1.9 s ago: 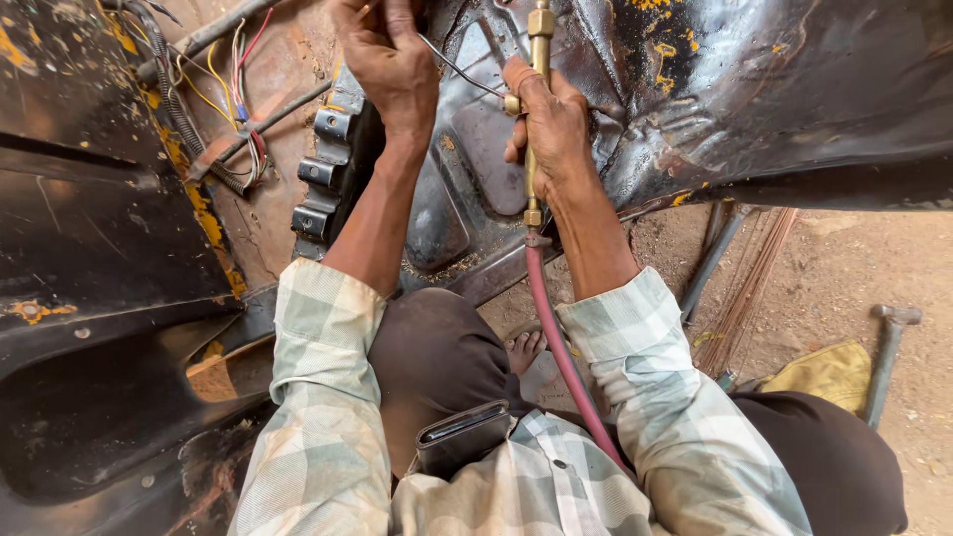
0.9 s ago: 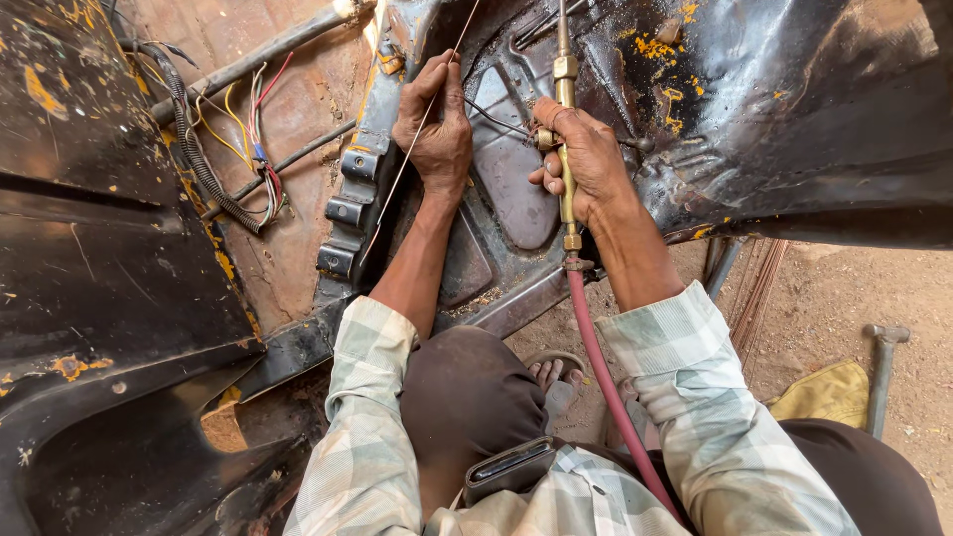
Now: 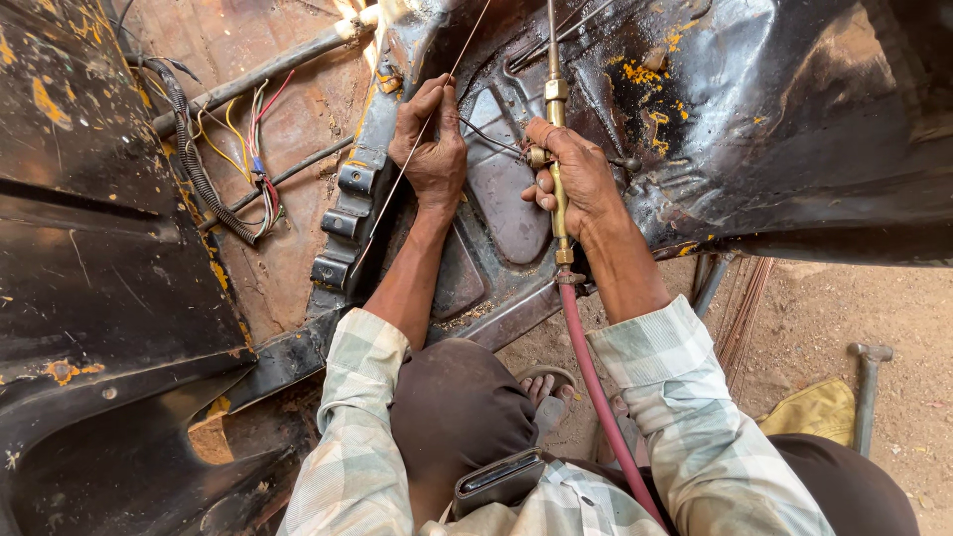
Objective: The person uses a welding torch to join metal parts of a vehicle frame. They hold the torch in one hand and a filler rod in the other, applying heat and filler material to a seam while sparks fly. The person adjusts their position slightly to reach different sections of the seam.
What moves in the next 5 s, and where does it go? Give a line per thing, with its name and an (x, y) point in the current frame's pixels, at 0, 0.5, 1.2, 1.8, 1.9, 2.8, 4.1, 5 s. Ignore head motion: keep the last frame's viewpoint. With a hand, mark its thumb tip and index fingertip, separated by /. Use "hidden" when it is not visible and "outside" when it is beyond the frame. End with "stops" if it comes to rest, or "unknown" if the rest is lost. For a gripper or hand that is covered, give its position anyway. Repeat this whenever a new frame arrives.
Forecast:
brass welding torch with red hose: (557, 164) (552, 152) (548, 149) (554, 151) (556, 153) (556, 148) (550, 145) (546, 147)
left hand: (451, 97)/(445, 92) (445, 89)/(438, 81) (442, 84)/(437, 80) (447, 83)/(442, 80) (448, 83)/(442, 78) (451, 81)/(446, 76) (443, 74)/(441, 69) (441, 73)/(437, 69)
right hand: (536, 125)/(532, 142) (530, 115)/(524, 130) (526, 111)/(519, 124) (531, 113)/(526, 125) (532, 113)/(528, 129) (533, 109)/(530, 127) (529, 106)/(523, 124) (526, 108)/(519, 122)

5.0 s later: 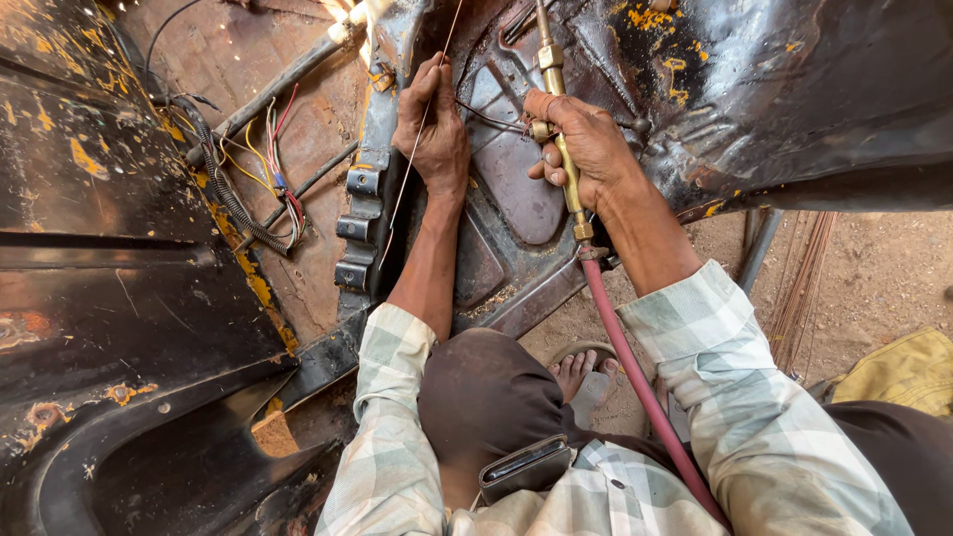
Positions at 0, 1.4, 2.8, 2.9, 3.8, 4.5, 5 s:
thin metal filler rod: (420, 128) (421, 132) (422, 147) (420, 149) (428, 142) stops
right hand: (535, 98)/(530, 111) (536, 105)/(528, 116) (536, 115)/(535, 131) stops

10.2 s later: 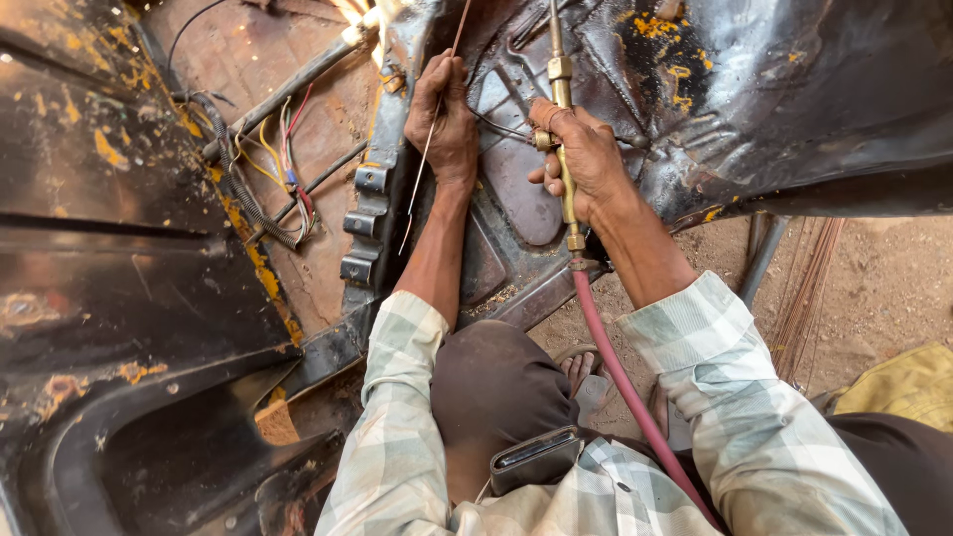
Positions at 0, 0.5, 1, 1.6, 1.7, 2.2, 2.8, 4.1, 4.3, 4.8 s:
thin metal filler rod: (433, 125) (430, 139) (429, 144) (434, 130) (434, 128) (429, 138) stops
left hand: (458, 62)/(449, 50) (450, 107)/(440, 98) stops

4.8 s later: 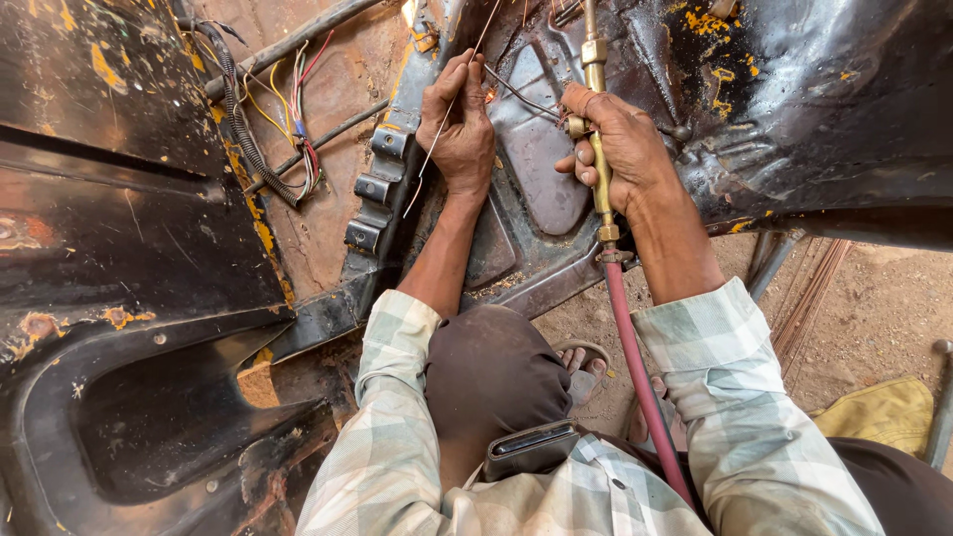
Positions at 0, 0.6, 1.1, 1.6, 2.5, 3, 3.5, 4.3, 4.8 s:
brass welding torch with red hose: (600, 134) (599, 133) (598, 133) (602, 125) (598, 106) (599, 107) (598, 110) (593, 113) (589, 117)
thin metal filler rod: (450, 107) (450, 105) (453, 102) hidden hidden outside (354, 46) (307, 12) (304, 45)
left hand: (477, 74)/(470, 68) (475, 73)/(467, 65) (478, 74)/(472, 65) outside outside outside (368, 29)/(357, 24) outside (321, 13)/(310, 11)
right hand: (570, 91)/(571, 108) (569, 91)/(570, 108) (570, 92)/(570, 109) (579, 87)/(577, 103) (574, 61)/(576, 77) (579, 54)/(584, 76) (583, 53)/(567, 78) (580, 60)/(580, 82) (563, 71)/(566, 89)

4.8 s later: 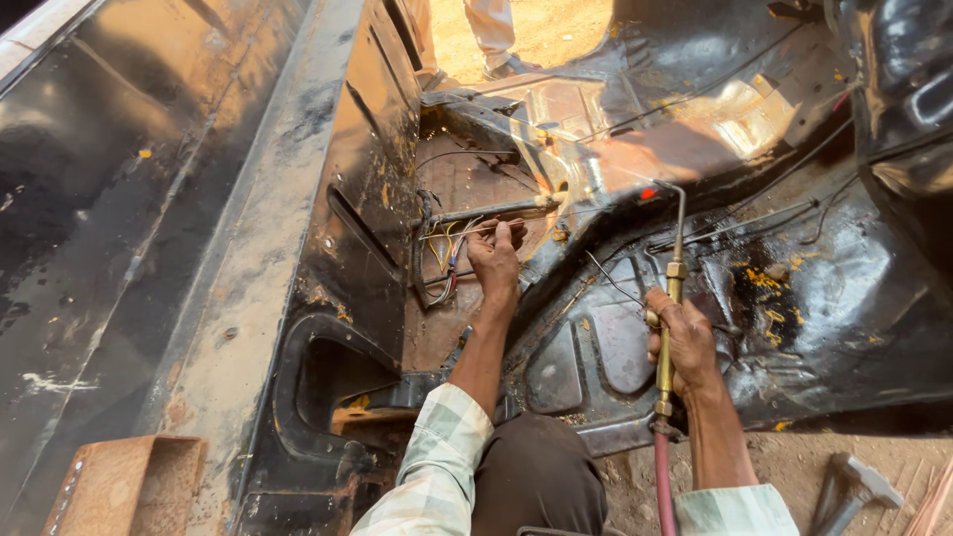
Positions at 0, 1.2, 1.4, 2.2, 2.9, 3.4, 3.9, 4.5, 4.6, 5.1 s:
thin metal filler rod: (484, 229) (539, 262) (539, 263) (541, 264) (559, 254) stops
left hand: (503, 217)/(496, 214) (552, 260)/(545, 260) (554, 260)/(548, 261) (556, 262)/(550, 262) (559, 259)/(552, 260) stops

